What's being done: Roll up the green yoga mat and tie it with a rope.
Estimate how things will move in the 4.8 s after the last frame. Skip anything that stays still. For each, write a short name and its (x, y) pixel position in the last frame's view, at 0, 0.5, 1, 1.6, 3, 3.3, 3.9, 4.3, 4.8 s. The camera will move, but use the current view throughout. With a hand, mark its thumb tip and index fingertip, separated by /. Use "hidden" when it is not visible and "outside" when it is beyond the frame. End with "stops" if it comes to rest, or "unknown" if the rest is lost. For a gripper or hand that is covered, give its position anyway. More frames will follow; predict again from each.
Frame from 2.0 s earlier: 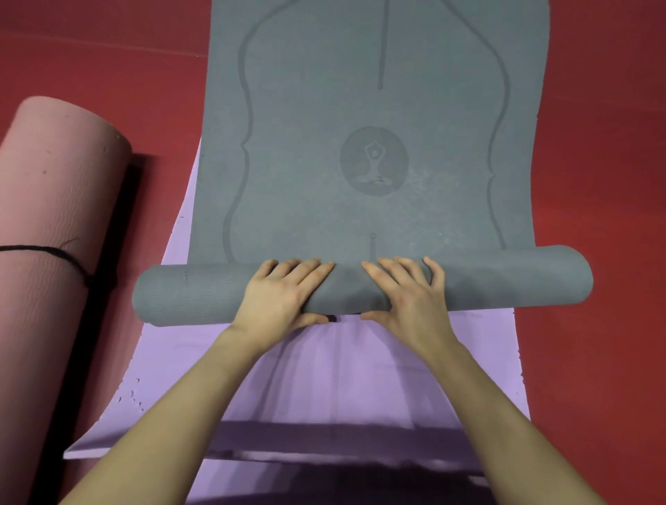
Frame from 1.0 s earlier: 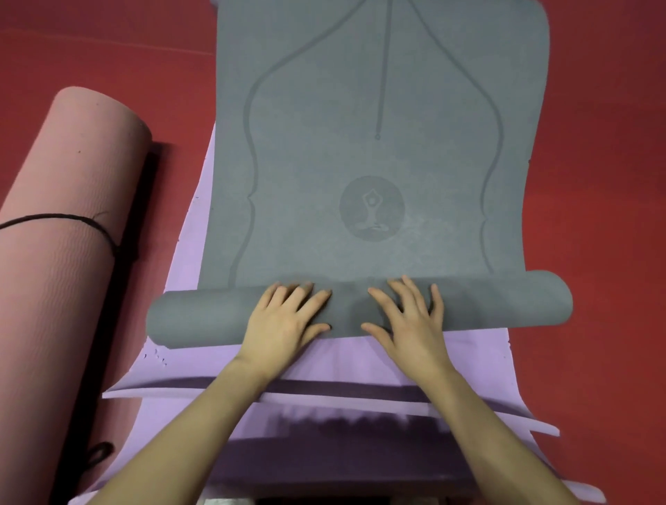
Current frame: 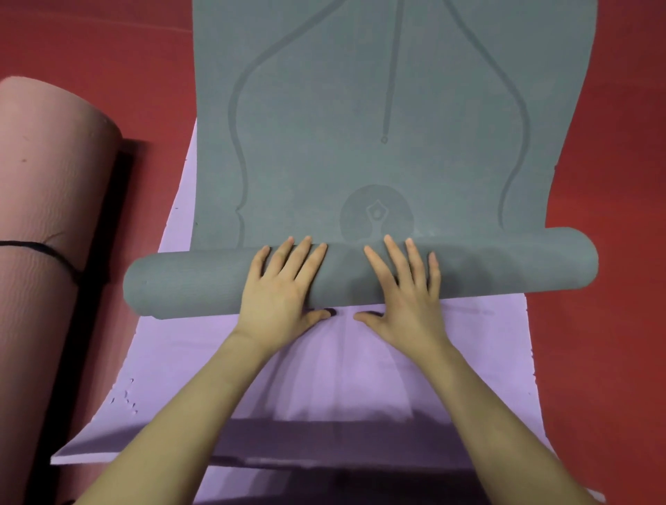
green yoga mat: (366, 203) (366, 207) (367, 246) (373, 221) (367, 178) (365, 234) (369, 261) (369, 235) (371, 214)
left hand: (329, 313)/(314, 246) (330, 309)/(321, 252) (323, 386)/(313, 319) (316, 304)/(301, 269) (319, 301)/(307, 231) (319, 368)/(306, 292) (319, 368)/(308, 304) (317, 294)/(306, 265) (318, 318)/(309, 234)
right hand: (357, 316)/(373, 245) (358, 305)/(367, 249) (354, 383)/(370, 319) (368, 300)/(379, 265) (360, 295)/(365, 230) (360, 364)/(366, 294) (367, 368)/(372, 333) (370, 339)/(371, 298) (357, 317)/(365, 235)

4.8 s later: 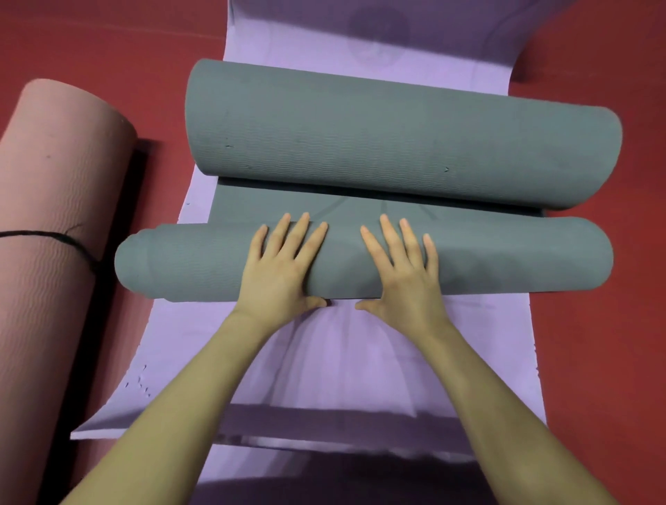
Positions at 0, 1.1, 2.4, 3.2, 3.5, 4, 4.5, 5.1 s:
green yoga mat: (375, 208) (375, 306) (369, 233) (365, 217) (361, 213) (363, 269) (363, 313) (363, 291)
left hand: (322, 309)/(314, 227) (323, 428)/(315, 335) (321, 243)/(299, 242) (348, 227)/(332, 213) (333, 292)/(315, 216) (329, 356)/(316, 282) (328, 402)/(312, 318) (332, 332)/(313, 295)
right hand: (361, 309)/(369, 228) (350, 398)/(361, 329) (362, 208)/(395, 176) (365, 253)/(376, 218) (363, 295)/(370, 211) (364, 362)/(372, 283) (378, 312)/(382, 274) (367, 243)/(399, 210)

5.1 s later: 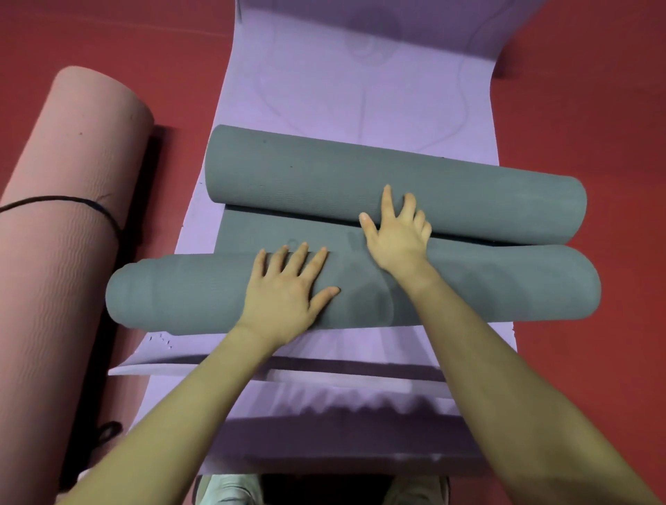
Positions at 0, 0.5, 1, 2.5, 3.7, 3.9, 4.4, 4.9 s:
green yoga mat: (359, 255) (360, 227) (358, 212) (353, 226) (350, 247) (349, 239) (344, 222) (345, 201)
left hand: (332, 287)/(315, 260) (348, 261)/(339, 229) (348, 219)/(336, 196) (333, 288)/(325, 217) (331, 255)/(317, 241) (331, 223)/(319, 207) (330, 180)/(314, 168) (341, 251)/(329, 184)
right hand: (363, 214)/(391, 186) (365, 184)/(387, 158) (380, 170)/(404, 142) (371, 292)/(378, 222) (364, 194)/(383, 166) (370, 188)/(392, 162) (367, 203)/(381, 194) (355, 238)/(369, 173)

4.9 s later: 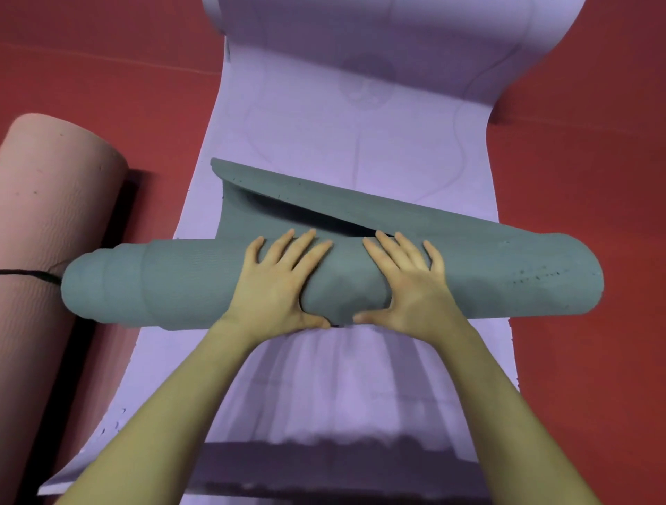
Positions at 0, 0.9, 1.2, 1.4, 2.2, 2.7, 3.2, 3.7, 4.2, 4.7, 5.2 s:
green yoga mat: (338, 269) (339, 356) (337, 378) (337, 364) (335, 358) (331, 334) (318, 295) (326, 267) (326, 307) (327, 388) (341, 384)
left hand: (333, 326)/(321, 247) (313, 427)/(319, 337) (329, 419)/(322, 360) (337, 398)/(322, 353) (339, 395)/(323, 354) (341, 299)/(326, 258) (333, 284)/(318, 255) (321, 329)/(318, 234) (331, 351)/(320, 269) (317, 444)/(316, 339) (237, 384)/(225, 336)
right hand: (349, 314)/(365, 237) (363, 434)/(367, 337) (384, 348)/(386, 313) (370, 322)/(384, 295) (372, 287)/(400, 256) (379, 323)/(396, 294) (380, 257)/(389, 241) (366, 327)/(370, 231) (363, 350)/(365, 264) (362, 434)/(359, 329) (271, 385)/(285, 325)

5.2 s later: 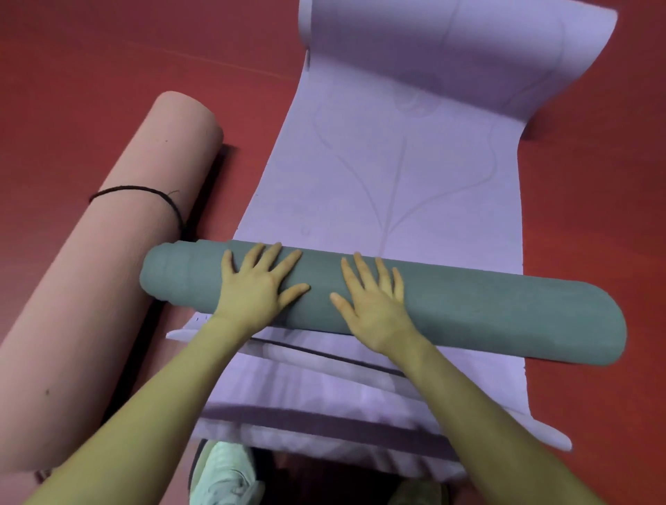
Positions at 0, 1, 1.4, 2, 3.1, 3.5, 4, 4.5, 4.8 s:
green yoga mat: (380, 302) (325, 315) (312, 324) (319, 322) (346, 293) (378, 284) outside hidden hidden
black rope loop: (157, 393) (157, 393) (157, 393) (61, 464) (140, 286) (130, 221) outside hidden hidden
left hand: (306, 286)/(295, 261) (152, 404)/(155, 391) (129, 474)/(122, 467) (95, 458)/(107, 461) (143, 290)/(122, 276) (151, 231)/(109, 199) unknown
right hand: (331, 289)/(343, 255) (215, 316)/(222, 280) (208, 330)/(213, 287) (213, 322)/(208, 287) (245, 314)/(236, 236) (252, 280)/(273, 166) unknown

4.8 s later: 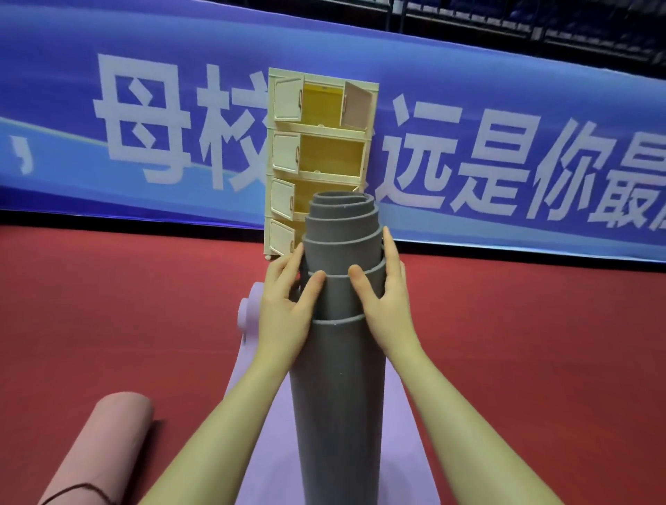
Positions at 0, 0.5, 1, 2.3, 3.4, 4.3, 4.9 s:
green yoga mat: (339, 359) (329, 348) (321, 373) (319, 375) (326, 377) (332, 391) (324, 379)
black rope loop: hidden hidden hidden (339, 316) (341, 319) (339, 328) (324, 355)
left hand: (318, 273)/(306, 238) (327, 263)/(317, 233) (305, 275)/(307, 253) (298, 282)/(298, 267) (324, 322)/(300, 296) (283, 262)/(285, 271) (265, 308)/(264, 316)
right hand: (351, 264)/(384, 221) (355, 270)/(394, 225) (349, 285)/(340, 284) (386, 290)/(385, 283) (392, 283)/(389, 280) (390, 278)/(385, 280) (384, 327)/(381, 326)

